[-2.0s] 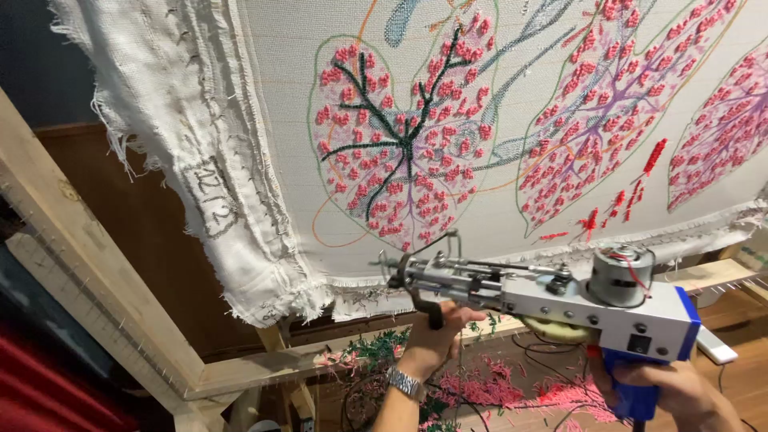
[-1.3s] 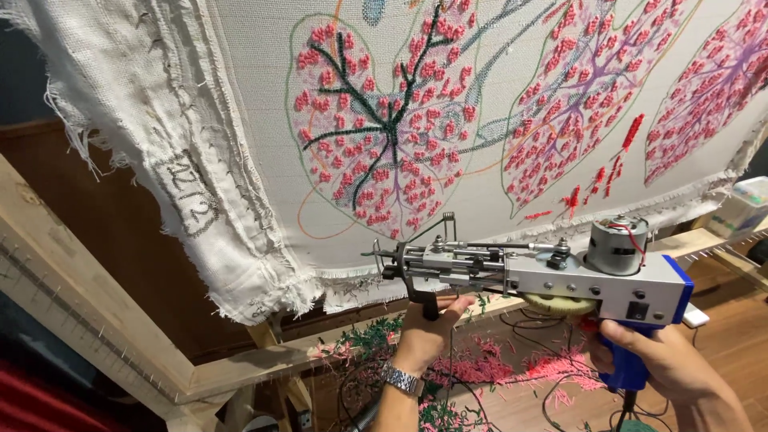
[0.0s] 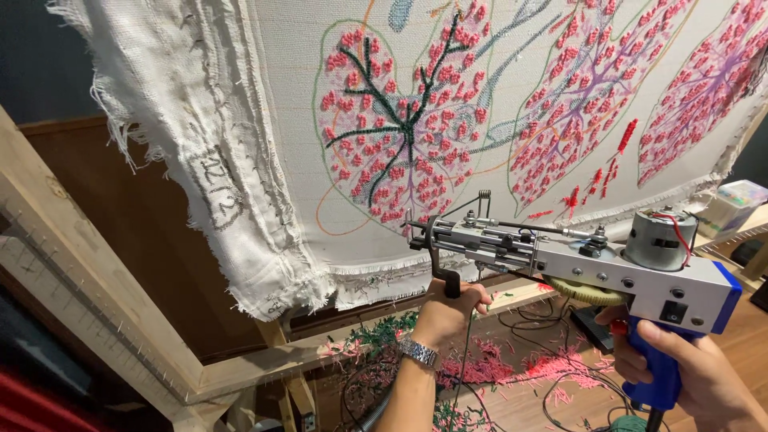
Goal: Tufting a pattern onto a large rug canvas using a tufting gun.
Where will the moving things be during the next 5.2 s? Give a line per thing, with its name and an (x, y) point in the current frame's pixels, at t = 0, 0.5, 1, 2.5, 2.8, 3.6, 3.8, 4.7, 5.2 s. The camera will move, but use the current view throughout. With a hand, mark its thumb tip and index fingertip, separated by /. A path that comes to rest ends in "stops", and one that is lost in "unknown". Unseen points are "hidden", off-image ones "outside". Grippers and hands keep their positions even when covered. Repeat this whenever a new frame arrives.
silver and blue tufting gun: (586, 271) (575, 263) (558, 252) (527, 233) (512, 224) (528, 233) (522, 233) (454, 234) (458, 230)
left hand: (481, 291)/(487, 302) (482, 280)/(488, 285) (463, 241)/(462, 244) (430, 219)/(424, 226) (423, 215)/(416, 224) (423, 226)/(416, 234) (419, 226)/(414, 233) (384, 204)/(374, 215) (374, 198)/(355, 207)
right hand: (644, 327)/(621, 324) (629, 318)/(603, 316) (586, 315)/(582, 303) (548, 301)/(540, 287) (532, 291)/(525, 285) (551, 306)/(547, 295) (544, 305)/(537, 293) (439, 297)/(443, 294) (434, 297)/(427, 286)

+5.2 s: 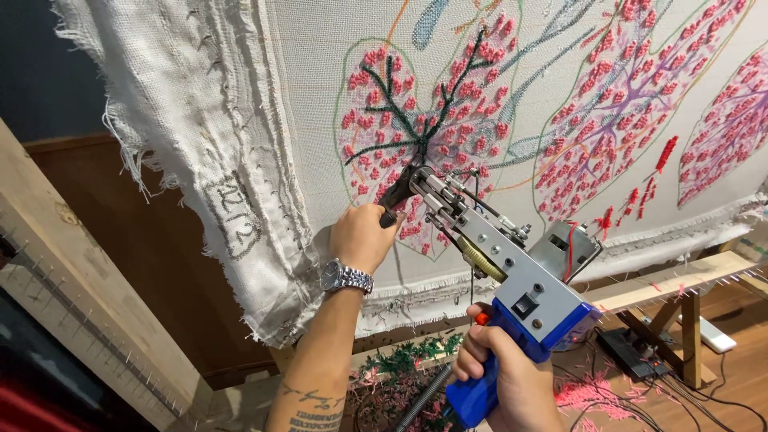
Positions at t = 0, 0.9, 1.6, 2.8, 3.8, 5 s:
silver and blue tufting gun: (499, 253) (499, 248) (501, 232) (508, 254) (517, 237) (588, 256)
left hand: (406, 215)/(385, 223) (400, 217)/(383, 221) (406, 208)/(389, 214) (422, 209)/(410, 218) (425, 206)/(414, 215) (470, 235)/(435, 209)
right hand: (476, 328)/(467, 314) (476, 326)/(470, 307) (481, 314)/(470, 299) (508, 333)/(506, 309) (521, 318)/(515, 300) (611, 354)/(605, 325)

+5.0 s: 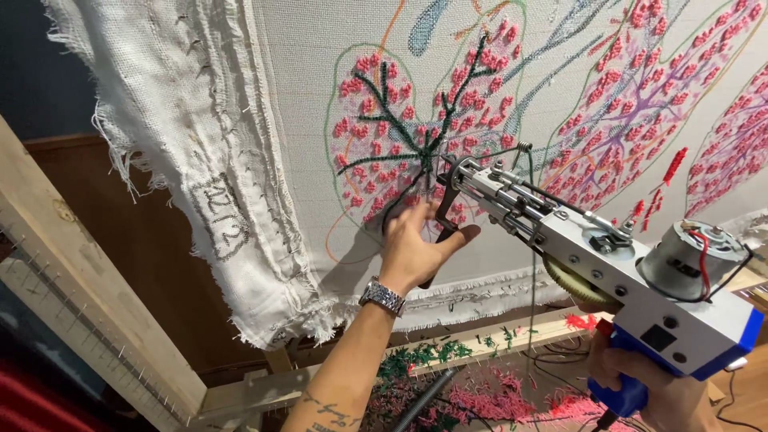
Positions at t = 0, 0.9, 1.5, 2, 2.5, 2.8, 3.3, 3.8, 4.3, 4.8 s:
silver and blue tufting gun: (590, 260) (612, 251) (601, 236) (566, 220) (525, 226) (524, 225) (546, 239) (605, 272) (636, 285) (617, 278)
left hand: (469, 238)/(435, 210) (519, 251)/(524, 246) (516, 254)/(514, 253) (501, 241)/(499, 242) (471, 218)/(474, 223) (468, 217)/(470, 217) (469, 217)/(472, 214) (512, 245)/(501, 247) (494, 245)/(482, 256) (413, 169)/(411, 159)
right hand: (611, 361)/(606, 331) (662, 355)/(646, 304) (646, 341)/(621, 293) (610, 324)/(593, 288) (539, 320)/(528, 295) (532, 320)/(526, 300) (562, 333)/(553, 312) (630, 383)/(613, 333) (666, 389)/(633, 326) (653, 394)/(626, 332)

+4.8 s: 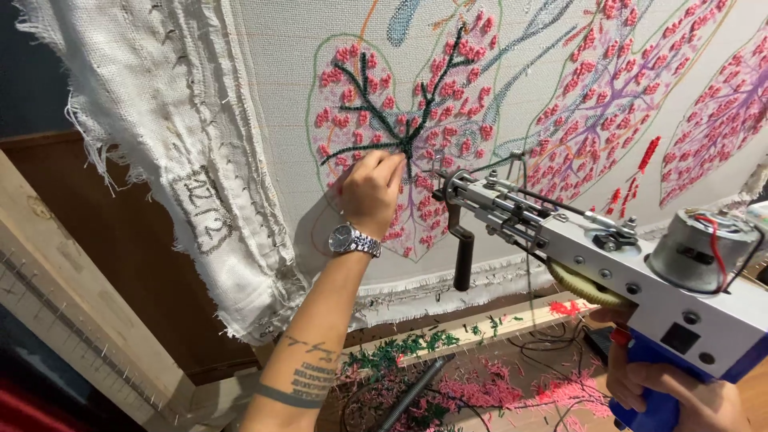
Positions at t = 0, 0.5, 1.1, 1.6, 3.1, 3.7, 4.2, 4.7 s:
silver and blue tufting gun: (600, 266) (573, 252) (543, 239) (519, 234) (567, 238) (593, 255) (628, 264) (599, 284)
left hand: (403, 163)/(401, 153) (422, 214)/(414, 234) (481, 235)/(476, 235) (473, 225)/(462, 225) (477, 208)/(482, 213) (491, 234)/(499, 231) (407, 161)/(403, 156) (411, 175)/(402, 159)
right hand: (633, 376)/(608, 318) (611, 363)/(593, 307) (575, 343)/(572, 300) (538, 330)/(528, 286) (595, 339)/(585, 308) (622, 353)/(590, 311) (654, 357)/(613, 311) (626, 390)/(602, 331)

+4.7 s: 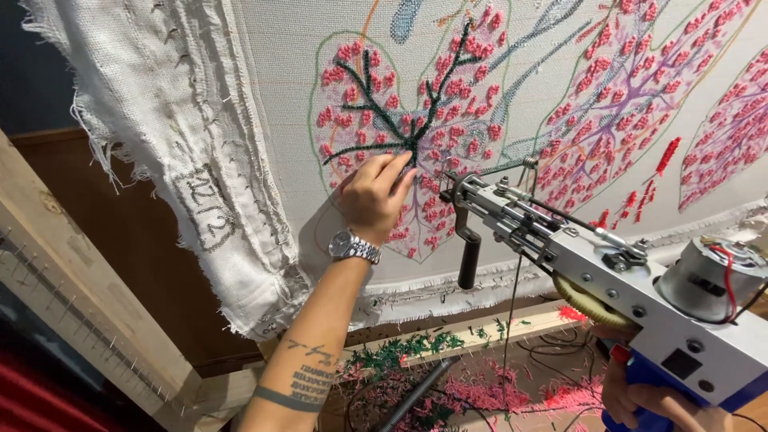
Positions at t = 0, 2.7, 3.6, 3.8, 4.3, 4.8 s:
silver and blue tufting gun: (610, 288) (576, 297) (472, 274) (505, 218) (698, 56) outside
left hand: (416, 171)/(407, 155) (446, 296)/(445, 278) (399, 321)/(383, 311) (425, 261)/(422, 263) (579, 70)/(570, 101) outside
right hand: (633, 399)/(610, 337) (627, 371)/(580, 331) (499, 290)/(498, 281) (536, 242)/(534, 242) (765, 116)/(751, 120) outside

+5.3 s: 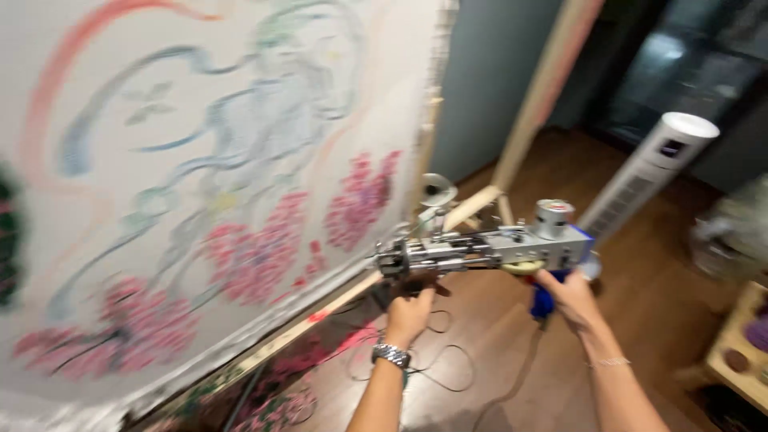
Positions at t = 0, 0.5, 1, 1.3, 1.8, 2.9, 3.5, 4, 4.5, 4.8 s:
silver and blue tufting gun: (510, 250) (567, 183) (612, 161) (615, 161) (599, 142) (593, 141) (590, 148) (594, 145) (576, 162) (592, 145)
white tower fan: (636, 186) (636, 186) (636, 186) (636, 186) (641, 182) (665, 152) (644, 160) (631, 167) (633, 163) (653, 153)
left hand: (430, 287)/(431, 296) (522, 205)/(524, 204) (583, 186)/(581, 186) (596, 179)/(592, 181) (583, 160)/(581, 162) (585, 155)/(580, 154) (592, 162)/(579, 156) (595, 155)/(582, 149) (574, 172)/(564, 171) (586, 156)/(581, 155)
right hand: (537, 271)/(538, 258) (612, 219)/(613, 217) (675, 187)/(666, 194) (679, 145)/(690, 139) (668, 134)/(683, 112) (695, 118)/(696, 95) (658, 145)/(663, 120) (645, 155)/(641, 135) (645, 155)/(650, 131) (640, 142)/(637, 135)

